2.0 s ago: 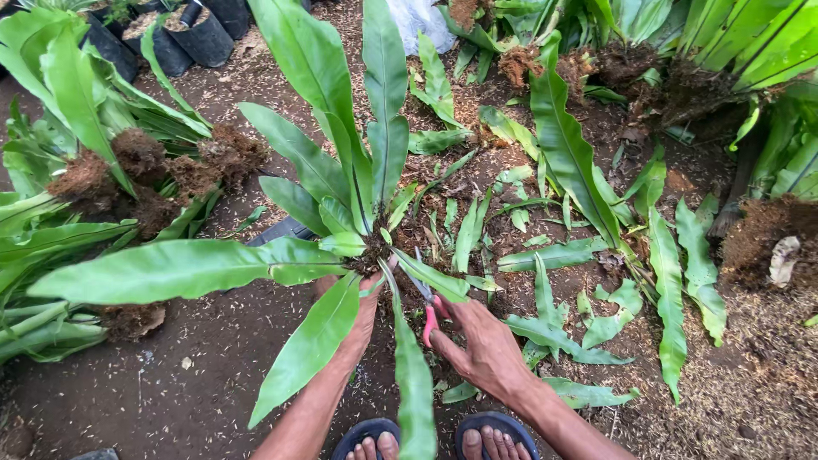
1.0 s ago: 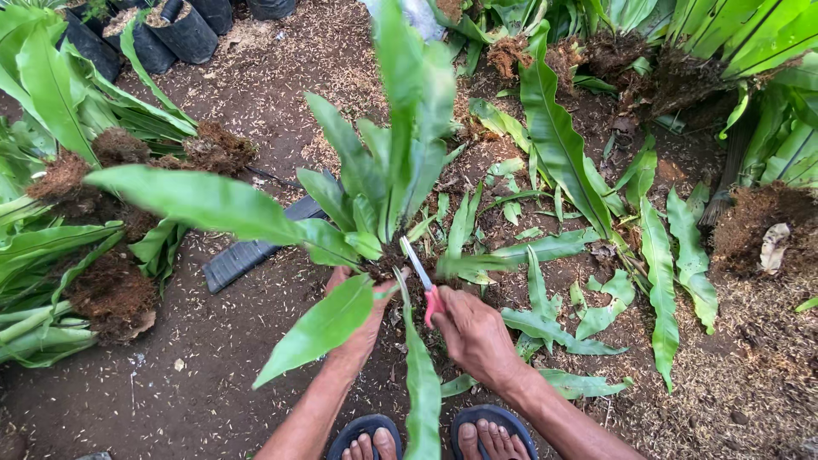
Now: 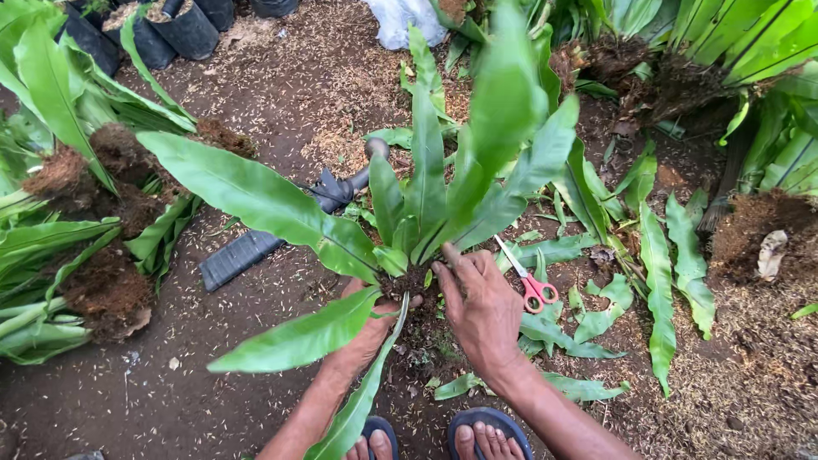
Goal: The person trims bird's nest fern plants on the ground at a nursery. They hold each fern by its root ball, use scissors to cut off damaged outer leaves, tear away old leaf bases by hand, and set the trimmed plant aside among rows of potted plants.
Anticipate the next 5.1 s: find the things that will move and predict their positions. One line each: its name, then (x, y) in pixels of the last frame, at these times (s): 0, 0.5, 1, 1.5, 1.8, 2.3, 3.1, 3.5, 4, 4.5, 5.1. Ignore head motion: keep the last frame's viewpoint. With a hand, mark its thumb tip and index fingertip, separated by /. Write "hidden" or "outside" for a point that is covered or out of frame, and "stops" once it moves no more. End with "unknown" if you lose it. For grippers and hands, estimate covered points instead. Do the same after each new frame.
bird's nest fern with glossy green leaves: (409, 236) (371, 213) (443, 188) (402, 203) (411, 205) (407, 207) (409, 218) (391, 195) (395, 200) (402, 202) (409, 200)
left hand: (418, 301)/(399, 266) (383, 277)/(366, 244) (433, 291)/(387, 252) (434, 277)/(409, 243) (434, 289)/(406, 248) (422, 286)/(393, 239) (424, 289)/(392, 242) (405, 285)/(401, 246) (408, 286)/(405, 254) (411, 282)/(406, 248) (425, 276)/(413, 236)
right hand: (437, 271)/(446, 252) (487, 261)/(490, 272) (444, 259)/(472, 224) (416, 284)/(429, 243) (429, 268)/(434, 264) (437, 286)/(436, 247) (499, 228)/(501, 227) (465, 273)/(458, 242) (436, 286)/(432, 265) (443, 294)/(427, 264) (442, 284)/(442, 262)

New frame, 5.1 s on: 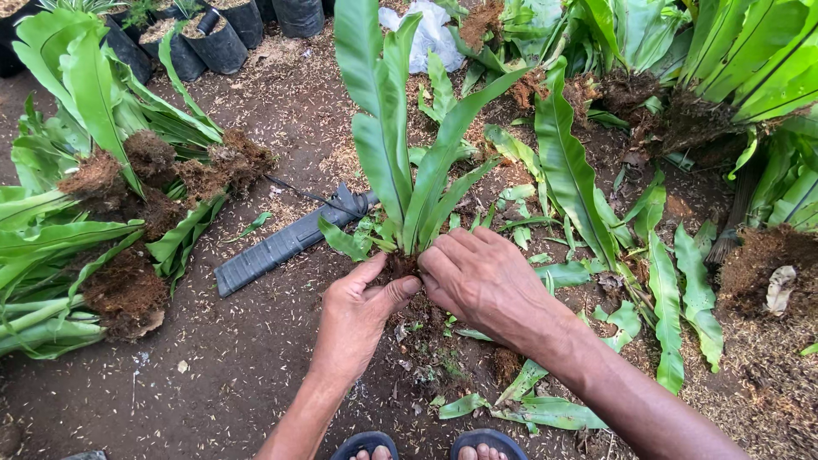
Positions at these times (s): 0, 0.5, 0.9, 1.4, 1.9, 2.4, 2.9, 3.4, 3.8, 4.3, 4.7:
bird's nest fern with glossy green leaves: (405, 211) (404, 207) (397, 207) (409, 212) (402, 214) (396, 212) (401, 212) (362, 214) (384, 222) (373, 227) (453, 235)
left hand: (416, 282)/(408, 245) (414, 278)/(408, 248) (401, 271)/(401, 244) (415, 284)/(413, 253) (406, 280)/(406, 255) (405, 276)/(406, 254) (412, 282)/(384, 253) (345, 270)/(368, 253) (367, 286)/(377, 291) (383, 291)/(389, 262) (446, 327)/(426, 280)
right hand: (432, 290)/(432, 269) (436, 260)/(448, 256) (440, 268)/(437, 246) (434, 278)/(437, 265) (455, 252)/(457, 252) (426, 297)/(424, 273) (425, 296)/(434, 281) (509, 246)/(518, 245) (433, 267)/(434, 257) (430, 310)/(447, 269) (443, 295)/(443, 286)

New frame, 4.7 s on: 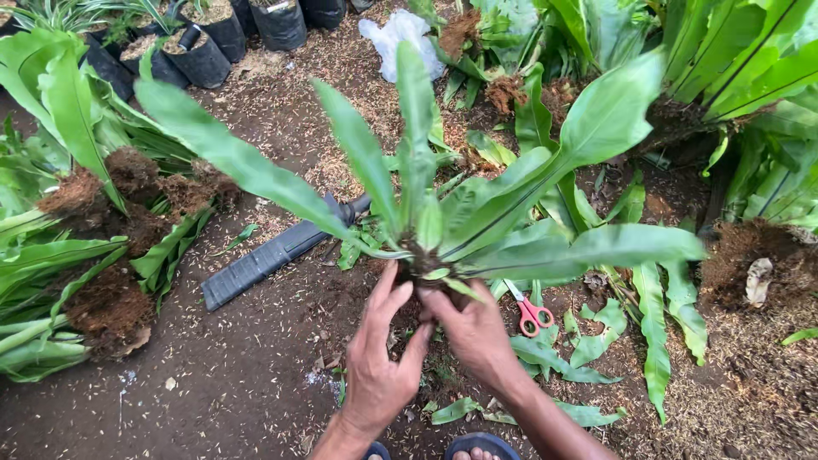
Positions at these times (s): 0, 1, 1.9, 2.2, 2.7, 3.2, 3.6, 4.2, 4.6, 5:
bird's nest fern with glossy green leaves: (428, 236) (404, 252) (381, 235) (395, 247) (394, 255) (418, 262) (412, 266) (377, 265) (394, 265) (407, 270)
left hand: (423, 326)/(400, 280) (411, 305)/(390, 276) (382, 300)/(357, 260) (399, 306)/(381, 268) (396, 305)/(373, 272) (403, 315)/(388, 284) (397, 318)/(384, 287) (372, 315)/(351, 282) (393, 321)/(376, 285) (393, 324)/(383, 295)
right hand: (421, 295)/(422, 286) (408, 300)/(415, 287) (437, 322)/(444, 310) (388, 307)/(388, 278) (437, 275)/(439, 272) (414, 299)/(405, 270) (409, 308)/(407, 290) (470, 266)/(471, 257) (433, 291)/(404, 261) (408, 302)/(408, 291)

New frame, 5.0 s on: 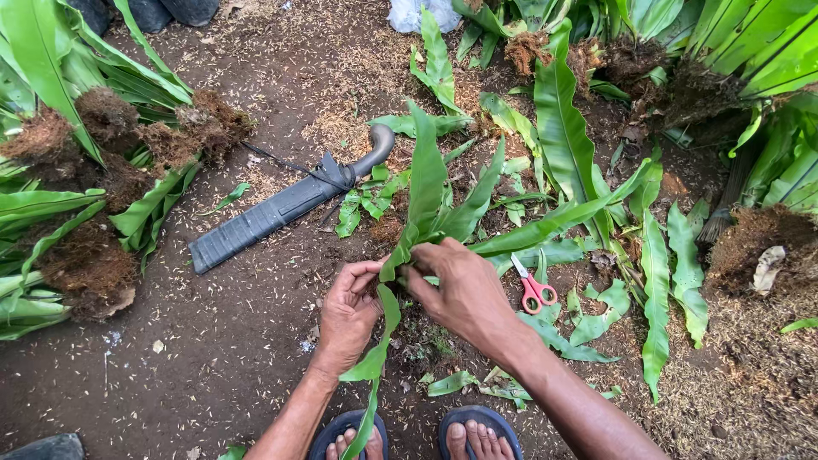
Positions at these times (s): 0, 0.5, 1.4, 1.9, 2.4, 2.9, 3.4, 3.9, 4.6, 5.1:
bird's nest fern with glossy green leaves: (409, 243) (414, 257) (387, 247) (403, 270) (380, 243) (377, 252) (384, 260) (377, 251) (386, 249) (374, 240)
left hand: (391, 298)/(382, 267) (387, 297)/(383, 269) (374, 294)/(359, 258) (379, 302)/(376, 275) (365, 288)/(351, 253) (369, 304)/(347, 246) (380, 313)/(364, 248) (363, 288)/(353, 249) (377, 294)/(366, 259) (363, 277)/(351, 247)
right hand: (410, 278)/(411, 266) (403, 276)/(404, 260) (416, 280)/(390, 258) (403, 291)/(402, 274) (474, 244)/(466, 247) (451, 265)/(441, 233) (426, 273)/(421, 252) (543, 218)/(555, 193) (413, 278)/(410, 258) (487, 225)/(488, 228)

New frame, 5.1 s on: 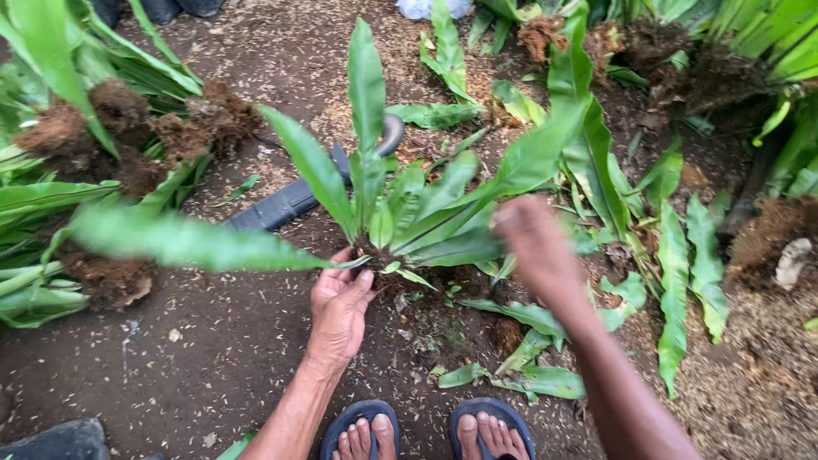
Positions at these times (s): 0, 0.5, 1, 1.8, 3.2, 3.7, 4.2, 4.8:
bird's nest fern with glossy green leaves: (383, 230) (375, 218) (385, 221) (423, 212) (88, 47) hidden hidden (75, 72)
bird's nest fern with brown-stained leaves: (543, 26) (543, 26) (543, 26) (543, 26) (543, 26) (543, 26) (557, 4) (464, 186)
left hand: (372, 267)/(361, 237) (354, 255)/(360, 241) (363, 266)/(372, 251) (416, 275)/(394, 235) (115, 54)/(54, 89) (246, 168)/(231, 184) unknown
right hand: (500, 216)/(502, 218) (445, 264)/(446, 251) (408, 260)/(403, 237) (430, 263)/(431, 249) (510, 281)/(511, 260) (650, 80)/(670, 89) outside/(523, 10) (472, 228)/(459, 221)

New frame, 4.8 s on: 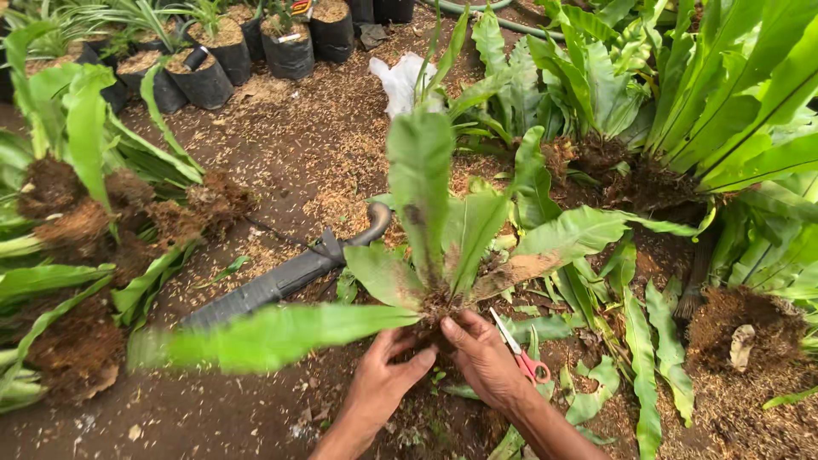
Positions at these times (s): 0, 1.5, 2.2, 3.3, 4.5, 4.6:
bird's nest fern with brown-stained leaves: (438, 275) (382, 337) (389, 337) stops
left hand: (426, 354)/(410, 318) (392, 384)/(378, 358) (400, 381)/(381, 341) (401, 371)/(381, 355) (401, 372)/(395, 355) (401, 371)/(396, 355)
right hand: (448, 322)/(435, 312) (429, 352)/(425, 355) (393, 374)/(389, 350) (416, 372)/(404, 347) (394, 309)/(398, 299) (400, 299)/(402, 300)

